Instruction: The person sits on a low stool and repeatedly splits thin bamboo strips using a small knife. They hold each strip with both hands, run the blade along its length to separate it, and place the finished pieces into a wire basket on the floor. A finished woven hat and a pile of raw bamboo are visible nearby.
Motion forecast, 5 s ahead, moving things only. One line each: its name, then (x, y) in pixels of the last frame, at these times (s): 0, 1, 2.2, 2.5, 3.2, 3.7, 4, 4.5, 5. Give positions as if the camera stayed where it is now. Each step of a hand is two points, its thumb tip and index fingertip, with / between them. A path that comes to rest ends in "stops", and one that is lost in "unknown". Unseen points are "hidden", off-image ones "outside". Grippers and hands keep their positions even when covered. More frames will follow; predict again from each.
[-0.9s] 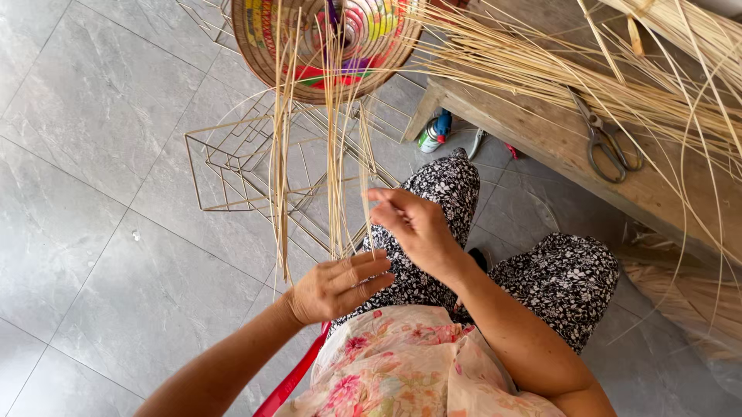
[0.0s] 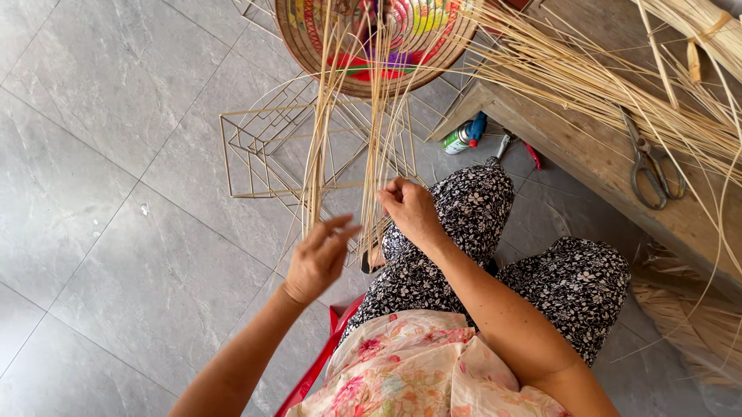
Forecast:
small knife: hidden (373, 176) (405, 176) (418, 177) (488, 232) (513, 271) (531, 282) (578, 300) outside
long bamboo strip: hidden hidden (307, 166) (305, 156) (509, 124) (608, 153) (610, 160) (636, 209) outside
left hand: (342, 242)/(357, 227) (316, 163)/(308, 160) (306, 161)/(302, 153) (298, 160)/(298, 149) (501, 164)/(503, 153) (608, 203)/(616, 186) (614, 197)/(624, 185) (610, 182)/(609, 190) (558, 280)/(590, 253)
right hand: (378, 194)/(386, 202) (374, 190)/(384, 195) (402, 179)/(405, 163) (413, 181)/(406, 169) (470, 233)/(477, 238) (499, 273)/(503, 271) (515, 283)/(516, 282) (550, 282)/(542, 290) outside

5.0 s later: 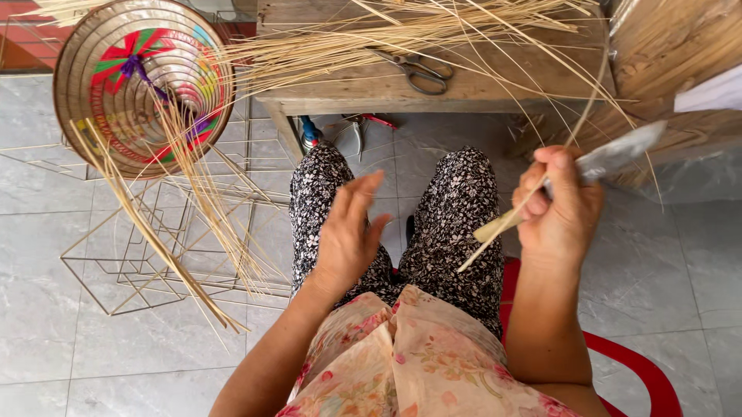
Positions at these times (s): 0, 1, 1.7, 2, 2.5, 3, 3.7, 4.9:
small knife: (576, 175) (481, 179) (410, 218) (372, 211) (358, 226) (359, 228) (367, 215) (387, 232)
long bamboo strip: (558, 160) (433, 200) (343, 201) (333, 204) (362, 189) (368, 182) (357, 206) (328, 174)
left hand: (387, 219)/(382, 183) (333, 320)/(344, 293) (353, 206)/(344, 175) (345, 205)/(339, 175) (347, 221)/(349, 184) (345, 219)/(353, 184) (352, 210)/(353, 182) (283, 157)/(276, 160)
right hand: (561, 158)/(547, 161) (469, 156)/(464, 164) (414, 225)/(367, 183) (386, 224)/(356, 175) (378, 238)/(350, 208) (378, 239)/(351, 210) (386, 231)/(366, 203) (372, 191)/(362, 183)

